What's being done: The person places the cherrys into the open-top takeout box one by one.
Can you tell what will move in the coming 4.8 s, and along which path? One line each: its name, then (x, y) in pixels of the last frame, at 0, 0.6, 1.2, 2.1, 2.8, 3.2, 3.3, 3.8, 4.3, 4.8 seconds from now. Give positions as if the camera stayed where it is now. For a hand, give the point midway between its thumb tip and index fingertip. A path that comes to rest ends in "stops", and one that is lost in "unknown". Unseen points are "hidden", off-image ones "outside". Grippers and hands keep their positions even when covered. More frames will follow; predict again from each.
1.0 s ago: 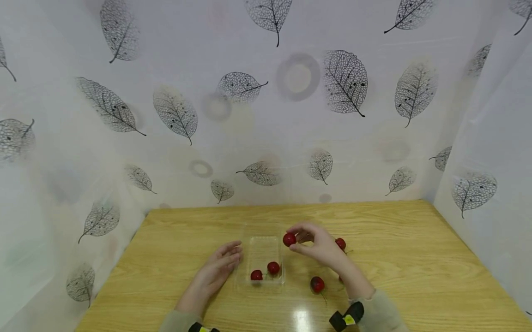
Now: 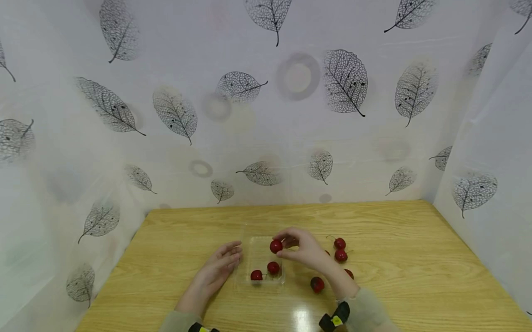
red cherry: (276, 246) (269, 254) (265, 261) (263, 268) stops
right hand: (275, 247) (268, 255) (264, 262) (262, 269) (263, 262) (268, 255) (271, 253) (285, 245) (300, 239) (314, 235)

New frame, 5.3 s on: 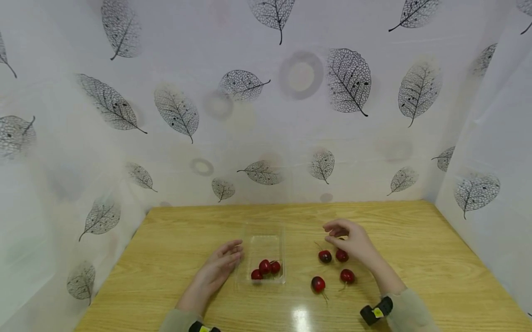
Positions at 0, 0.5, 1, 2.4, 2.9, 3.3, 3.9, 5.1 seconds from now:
red cherry: (341, 244) (341, 244) (341, 244) (340, 243) (340, 243) (340, 242) (340, 241) (323, 236)
right hand: (325, 233) (332, 234) (338, 233) (339, 241) (338, 242) (339, 242) (339, 241) (322, 235)

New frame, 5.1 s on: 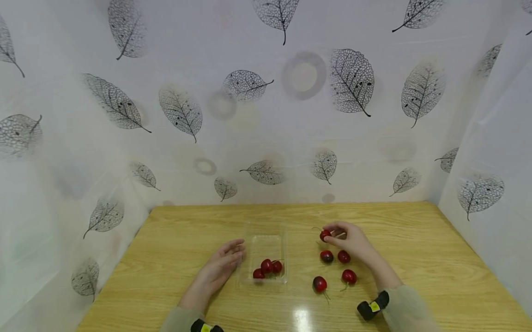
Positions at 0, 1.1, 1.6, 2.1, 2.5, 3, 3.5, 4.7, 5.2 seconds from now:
red cherry: (325, 236) (302, 234) (289, 236) (278, 241) (273, 245) (271, 250) (270, 252) (263, 235) (263, 235)
right hand: (324, 235) (301, 232) (288, 235) (277, 239) (272, 244) (269, 251) (270, 253) (271, 249) (278, 244)

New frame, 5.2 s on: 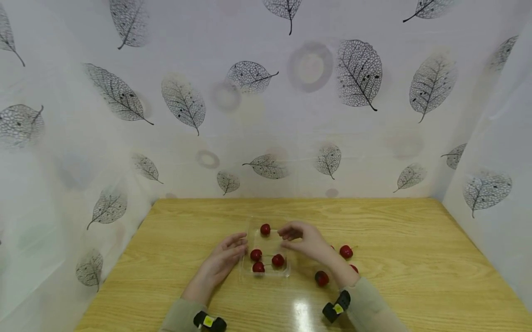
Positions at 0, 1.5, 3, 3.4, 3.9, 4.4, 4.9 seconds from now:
right hand: (280, 239) (320, 230) (346, 240) (346, 244) (345, 249) stops

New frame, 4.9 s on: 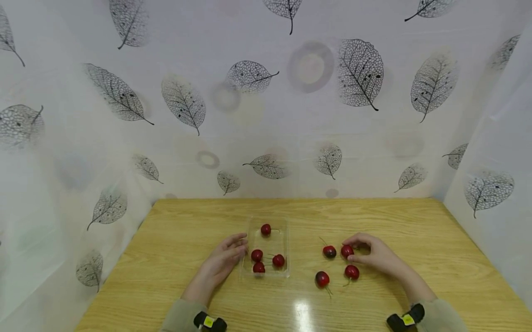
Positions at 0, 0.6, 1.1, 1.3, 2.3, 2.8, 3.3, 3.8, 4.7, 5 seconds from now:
red cherry: (347, 251) (347, 249) (347, 247) (347, 245) (329, 237) (318, 236) (309, 236) (297, 236) (278, 243) (272, 246)
right hand: (344, 251) (344, 250) (345, 248) (345, 247) (328, 237) (317, 236) (307, 236) (294, 237) (275, 244) (270, 246)

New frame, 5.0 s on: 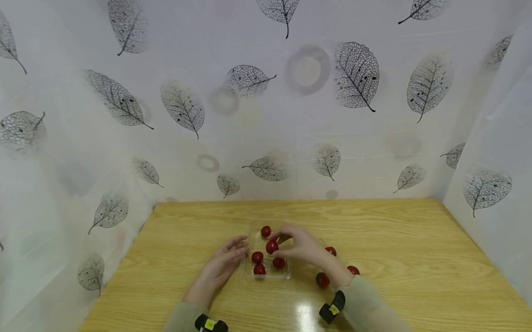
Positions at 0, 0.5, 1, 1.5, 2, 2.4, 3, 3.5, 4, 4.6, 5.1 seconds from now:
right hand: (270, 248) (267, 252) (266, 255) (267, 253) (267, 250) (272, 244) (287, 240) (305, 235) (320, 235) (329, 242) (330, 246)

